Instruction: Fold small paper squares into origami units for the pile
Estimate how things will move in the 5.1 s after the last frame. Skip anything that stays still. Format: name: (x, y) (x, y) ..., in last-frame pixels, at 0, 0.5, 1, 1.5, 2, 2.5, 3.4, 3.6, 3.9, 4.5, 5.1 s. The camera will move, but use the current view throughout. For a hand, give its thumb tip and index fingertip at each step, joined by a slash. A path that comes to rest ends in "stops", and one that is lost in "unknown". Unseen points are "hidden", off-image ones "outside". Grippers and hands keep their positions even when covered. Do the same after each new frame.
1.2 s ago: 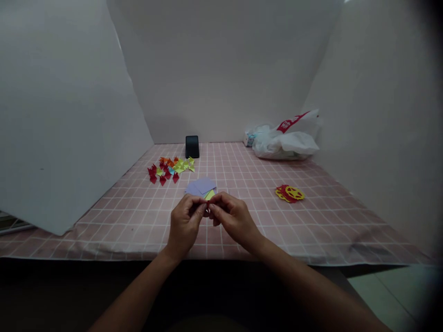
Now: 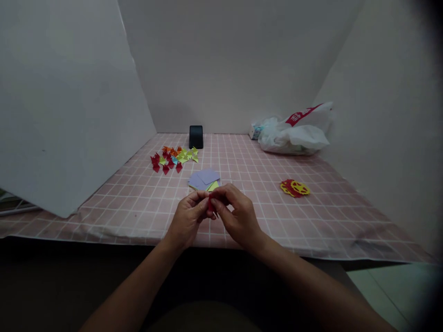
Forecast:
left hand: (215, 199)/(213, 198) (215, 200)/(214, 199) (216, 199)/(214, 199) (216, 201)/(215, 201) (216, 202)/(215, 201) (209, 201)/(211, 201) stops

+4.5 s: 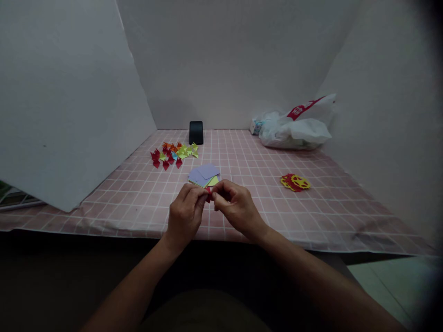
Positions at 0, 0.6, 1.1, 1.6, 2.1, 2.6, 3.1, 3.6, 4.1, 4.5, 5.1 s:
red origami paper: (210, 194) (207, 197) (207, 197) (208, 198) (203, 192) (205, 194) (207, 200) (205, 207) (205, 202) (204, 204) (205, 210)
left hand: (206, 194)/(210, 194) (206, 193)/(206, 194) (207, 194)/(207, 195) (206, 195)/(208, 195) (197, 189)/(195, 189) (198, 193)/(197, 191) (205, 199)/(207, 196) (208, 201)/(203, 192) (203, 198)/(202, 191) (203, 197)/(199, 195) (202, 199)/(203, 198)
right hand: (213, 195)/(212, 199) (207, 195)/(210, 199) (207, 195)/(211, 199) (210, 198)/(208, 203) (210, 196)/(212, 199) (211, 201)/(209, 204) (212, 202)/(210, 198) (208, 193)/(210, 203) (207, 193)/(208, 204) (207, 193)/(207, 203) (205, 200)/(210, 205)

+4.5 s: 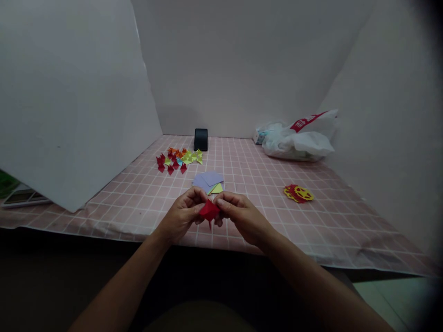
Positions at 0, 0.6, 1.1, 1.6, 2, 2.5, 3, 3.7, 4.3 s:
red origami paper: (210, 211) (211, 217) (213, 221) (215, 221) (216, 223) (214, 222) stops
right hand: (214, 200)/(213, 210) (212, 207)/(216, 213) (210, 209)/(216, 211) (209, 211)/(217, 214) (210, 212)/(217, 217) (210, 211)/(216, 217) (210, 208)/(215, 215) stops

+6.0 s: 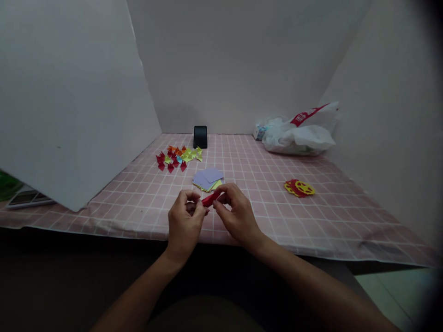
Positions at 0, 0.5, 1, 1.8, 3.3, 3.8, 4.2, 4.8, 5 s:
red origami paper: (210, 198) (213, 199) (213, 199) (210, 206) (210, 211) (210, 215) (210, 216) (210, 212) (209, 212)
left hand: (203, 200)/(199, 198) (207, 205)/(203, 205) (212, 203)/(209, 197) (210, 198)/(209, 203) (209, 199)/(211, 206) stops
right hand: (215, 202)/(214, 195) (211, 202)/(216, 198) (212, 201)/(213, 200) (212, 199)/(213, 201) (210, 202)/(212, 206) (210, 204)/(210, 202) (211, 201)/(213, 207) stops

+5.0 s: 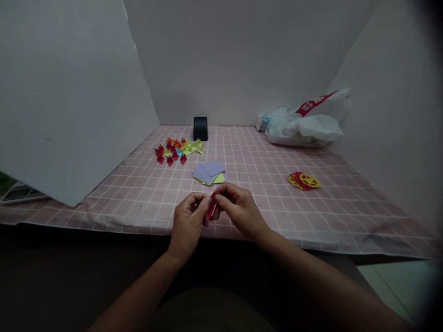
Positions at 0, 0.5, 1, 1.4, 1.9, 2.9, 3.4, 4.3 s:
red origami paper: (211, 207) (210, 208) (210, 208) (210, 208) (210, 208) (212, 213) (212, 211) (214, 194)
left hand: (211, 196)/(213, 203) (210, 196)/(213, 204) (211, 197)/(211, 203) (213, 198)/(212, 203) (209, 194)/(211, 204) (215, 200)/(213, 204) (218, 197)/(215, 204) (208, 195)/(206, 189)
right hand: (213, 195)/(214, 200) (213, 195)/(214, 201) (212, 197)/(213, 203) (213, 197)/(214, 202) (211, 197)/(213, 202) (211, 197)/(214, 204) (215, 193)/(219, 201) (221, 189)/(224, 195)

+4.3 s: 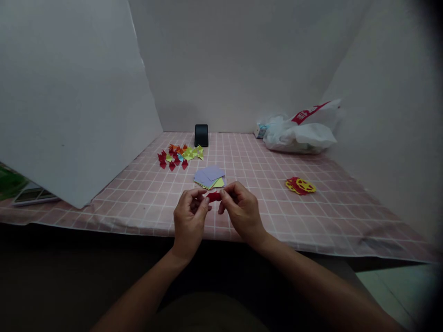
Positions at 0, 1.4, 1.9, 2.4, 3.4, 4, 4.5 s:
left hand: (208, 198)/(206, 192) (204, 202)/(205, 201) (204, 202)/(202, 202) (207, 200)/(203, 199) (202, 209)/(207, 208) (200, 198)/(206, 195) (208, 203)/(208, 200)
right hand: (220, 191)/(223, 198) (215, 202)/(211, 202) (216, 202)/(211, 201) (216, 205)/(208, 207) (210, 208)/(207, 208) (212, 197)/(214, 207) (213, 196)/(215, 207)

